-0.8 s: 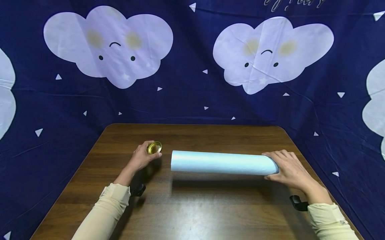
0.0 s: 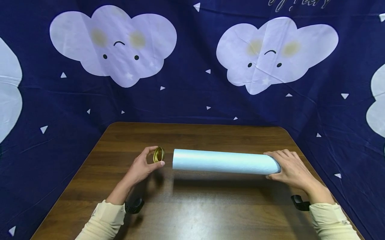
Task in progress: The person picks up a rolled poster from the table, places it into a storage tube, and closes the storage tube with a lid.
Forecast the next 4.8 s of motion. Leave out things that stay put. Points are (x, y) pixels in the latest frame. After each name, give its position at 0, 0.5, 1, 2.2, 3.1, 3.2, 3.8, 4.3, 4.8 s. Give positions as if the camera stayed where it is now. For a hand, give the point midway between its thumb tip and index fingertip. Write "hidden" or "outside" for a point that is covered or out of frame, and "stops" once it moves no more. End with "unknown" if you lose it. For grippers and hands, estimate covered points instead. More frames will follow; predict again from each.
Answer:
round gold metal lid: (158, 155) (162, 158) (167, 160) (170, 162) (174, 164) (174, 164) hidden hidden hidden
left hand: (161, 155) (163, 160) (168, 161) (172, 165) (175, 168) (175, 169) (175, 161) (172, 157) (182, 159)

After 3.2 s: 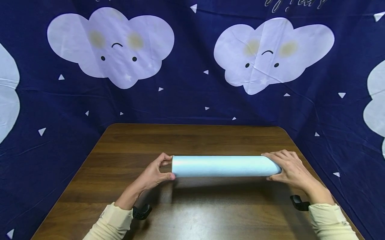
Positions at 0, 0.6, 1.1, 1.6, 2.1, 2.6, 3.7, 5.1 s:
light blue storage tube: (229, 166) (227, 163) (227, 163) (224, 163) (224, 164) (223, 167) (219, 169) (219, 170)
left hand: (173, 170) (174, 161) (171, 158) (180, 160) (181, 163) (179, 166) (176, 168) (176, 168)
right hand: (266, 167) (266, 165) (264, 165) (259, 165) (257, 166) (252, 169) (245, 172) (244, 171)

